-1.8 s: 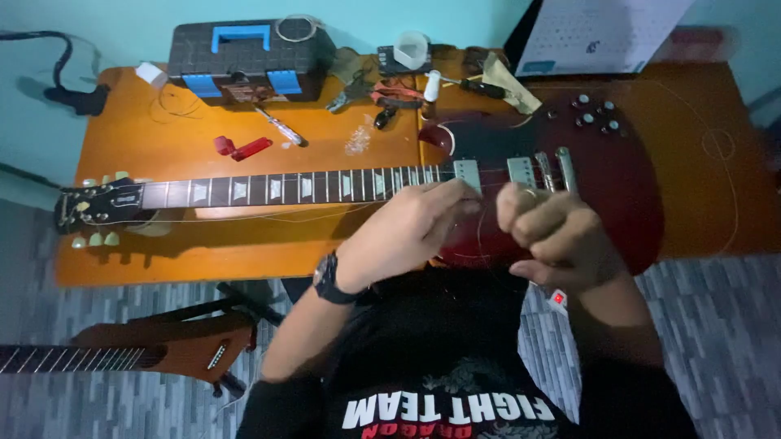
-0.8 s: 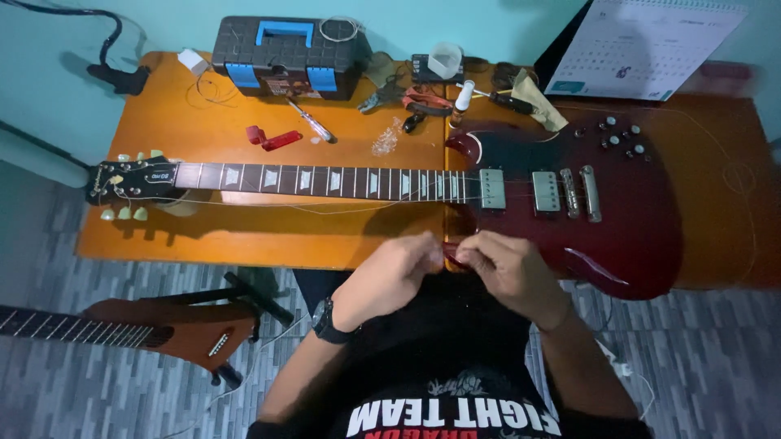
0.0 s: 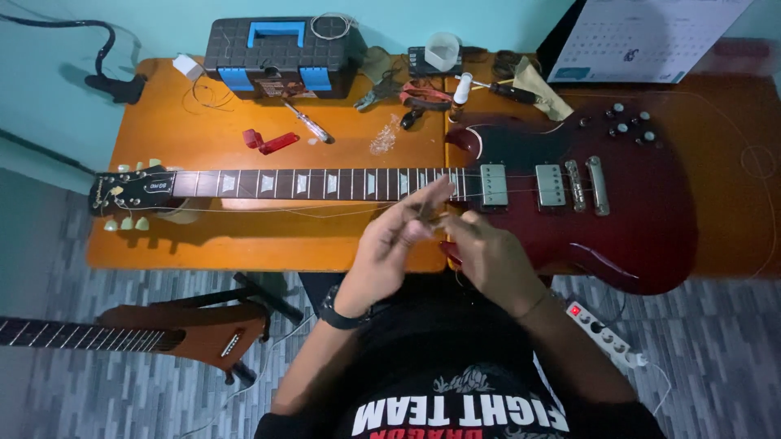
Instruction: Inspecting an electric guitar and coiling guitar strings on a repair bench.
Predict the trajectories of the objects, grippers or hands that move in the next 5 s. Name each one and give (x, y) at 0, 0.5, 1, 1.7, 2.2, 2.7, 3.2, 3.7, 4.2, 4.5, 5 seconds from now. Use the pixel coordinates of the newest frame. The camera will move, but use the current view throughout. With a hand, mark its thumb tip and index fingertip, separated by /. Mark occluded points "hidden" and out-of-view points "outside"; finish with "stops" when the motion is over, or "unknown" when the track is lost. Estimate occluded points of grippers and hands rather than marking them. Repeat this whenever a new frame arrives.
thin metal guitar string: (437, 219) (439, 231) (444, 224) (423, 239) (447, 248) (431, 240) (413, 225) (425, 236) (436, 251) (438, 279) (419, 245)
left hand: (423, 222)/(435, 234) (441, 251)/(435, 259) (425, 240)/(443, 245) (420, 239)/(425, 243) (440, 278)/(455, 287) (431, 258)/(440, 262) (398, 253)/(414, 247) (415, 259)/(421, 261) (431, 278)/(435, 275) (432, 294)/(436, 301) (409, 247)/(414, 254)
right hand: (455, 242)/(441, 226) (462, 257)/(460, 258) (496, 187)/(484, 188) (434, 275)/(439, 263) (476, 221)/(480, 214) (445, 274)/(439, 274) (447, 228)/(433, 215) (429, 248)/(430, 245) (448, 270)/(441, 268) (436, 263)/(424, 268) (441, 240)/(420, 230)

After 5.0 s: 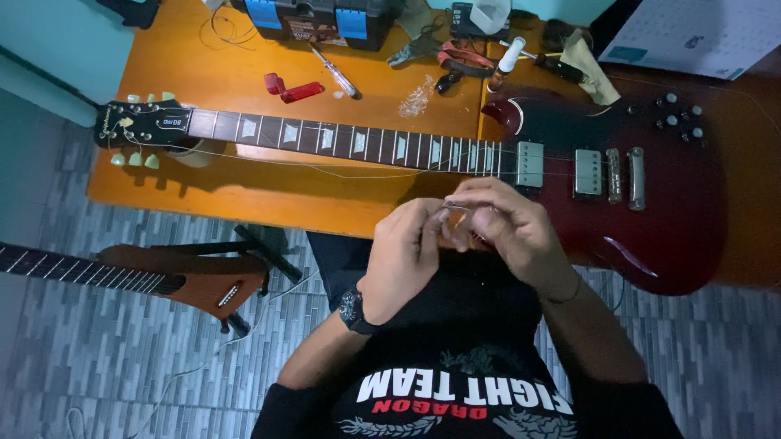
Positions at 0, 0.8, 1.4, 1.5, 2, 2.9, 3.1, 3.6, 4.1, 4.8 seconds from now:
thin metal guitar string: (455, 217) (454, 216) (472, 209) (477, 212) (472, 219) (462, 218) (455, 223) (454, 234) (452, 221) (459, 239)
left hand: (443, 217)/(448, 225) (445, 212)/(455, 215) (455, 219)/(453, 220) (462, 229)/(460, 238) (466, 248)/(468, 255) (448, 237)/(449, 223) (439, 250)/(450, 208) (451, 273)/(447, 259) (444, 223)/(421, 243) (461, 274)/(470, 256)
right hand: (481, 214)/(458, 201) (457, 242)/(457, 224) (507, 193)/(500, 197) (513, 189)/(504, 196) (495, 195)/(488, 196) (487, 200)/(483, 205) (477, 203)/(475, 209) (481, 218)/(474, 219) (479, 210)/(472, 211) (489, 199)/(482, 200)

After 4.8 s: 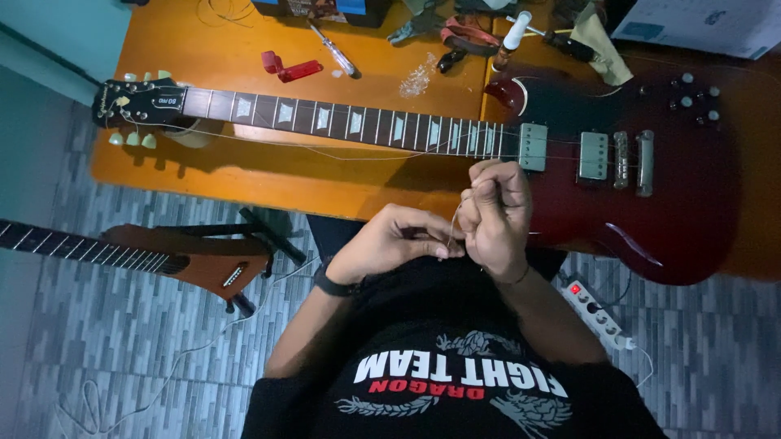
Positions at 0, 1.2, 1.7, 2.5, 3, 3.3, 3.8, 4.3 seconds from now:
thin metal guitar string: (456, 222) (436, 195) (410, 164) hidden hidden hidden hidden hidden
long metal guitar string: (337, 157) (337, 157) (337, 157) (337, 157) (337, 157) (337, 157) (337, 157) (311, 151)
left hand: (457, 258)/(466, 239) (436, 220)/(427, 210) (401, 155)/(397, 150) outside outside outside (166, 177)/(155, 174) (183, 139)/(154, 111)
right hand: (489, 182)/(482, 183) (466, 176)/(458, 177) (446, 166)/(449, 149) (492, 196)/(490, 191) (492, 195)/(490, 192) (493, 200)/(490, 192) (434, 159)/(428, 136) (401, 159)/(391, 138)

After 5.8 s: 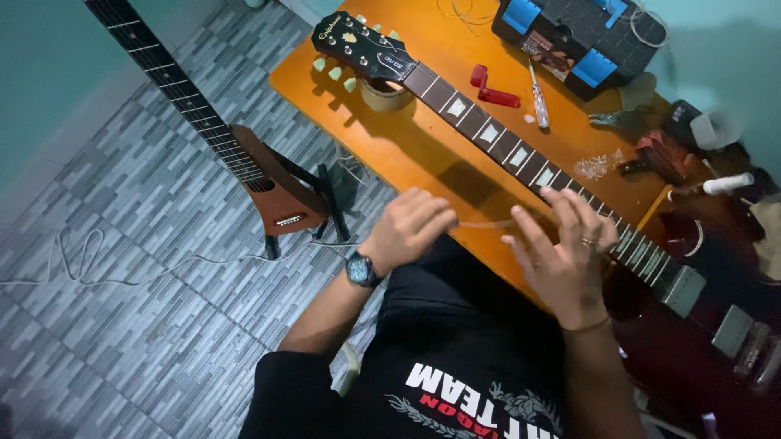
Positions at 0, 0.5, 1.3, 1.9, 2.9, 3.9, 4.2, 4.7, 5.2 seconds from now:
long metal guitar string: (483, 224) (440, 229) (595, 318) (612, 326) (706, 344) (702, 340) (706, 350) (689, 333) (738, 377)
left hand: (453, 223)/(458, 215) (316, 167)/(320, 167) (665, 321)/(655, 283) (659, 366)/(669, 355) (729, 346)/(730, 340) (759, 359)/(753, 350) (739, 347)/(749, 339) (740, 340)/(766, 341) (747, 349)/(769, 345)
right hand: (511, 235)/(519, 209) (609, 304)/(615, 296) (703, 357)/(754, 328) (780, 373)/outside outside (772, 389)/outside outside outside/(776, 370) outside

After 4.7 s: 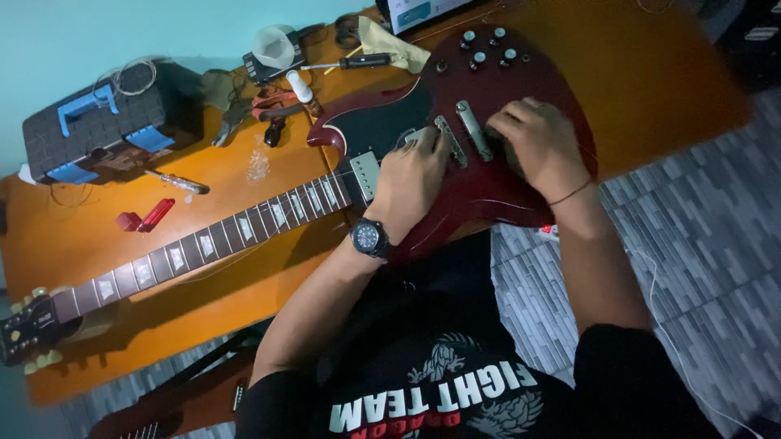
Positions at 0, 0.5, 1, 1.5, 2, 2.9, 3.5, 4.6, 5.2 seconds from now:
long metal guitar string: (481, 132) (538, 111) (572, 106) (613, 160) (354, 223) (280, 262) (253, 264) (257, 284) (259, 296)
left hand: (437, 151)/(445, 133) (446, 150)/(450, 132) (460, 145)/(467, 129) (570, 264)/(578, 166) (206, 338)/(226, 334) (250, 298)/(258, 305) (255, 292)/(259, 289) (259, 317)/(262, 308) (248, 332)/(253, 318)
right hand: (509, 127)/(491, 124) (630, 97)/(617, 90) (708, 109)/(701, 85) (692, 135)/(700, 137) (608, 5)/(611, 39) (299, 236)/(277, 227) (296, 286)/(304, 278) (298, 306)/(314, 295) (299, 275)/(321, 267)

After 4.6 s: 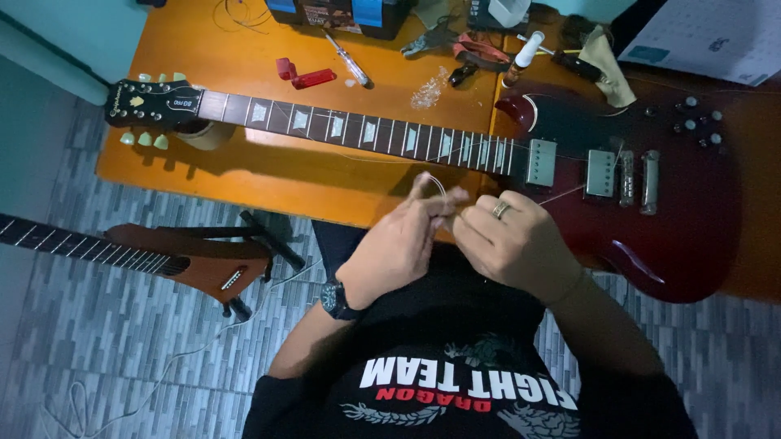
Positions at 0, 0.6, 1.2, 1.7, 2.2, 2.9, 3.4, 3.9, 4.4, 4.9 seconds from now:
long metal guitar string: (439, 191) (422, 203) (448, 215) (430, 219) (434, 211) (443, 223) (443, 218) (438, 213) (437, 194) (431, 201)
left hand: (445, 219)/(452, 213) (408, 226)/(418, 217) (446, 249)/(452, 241) (407, 242)/(415, 238) (429, 228)/(446, 189) (434, 245)/(441, 249) (422, 230)/(430, 237) (410, 216)/(419, 214) (417, 203)/(425, 202) (407, 196)/(415, 196)
right hand: (446, 232)/(463, 231) (461, 207)/(477, 212) (462, 250)/(458, 254) (462, 217)/(468, 213) (443, 236)/(455, 243) (480, 197)/(469, 189) (453, 197)/(448, 196) (443, 212)/(442, 217) (443, 213)/(441, 193) (451, 219)/(438, 189)

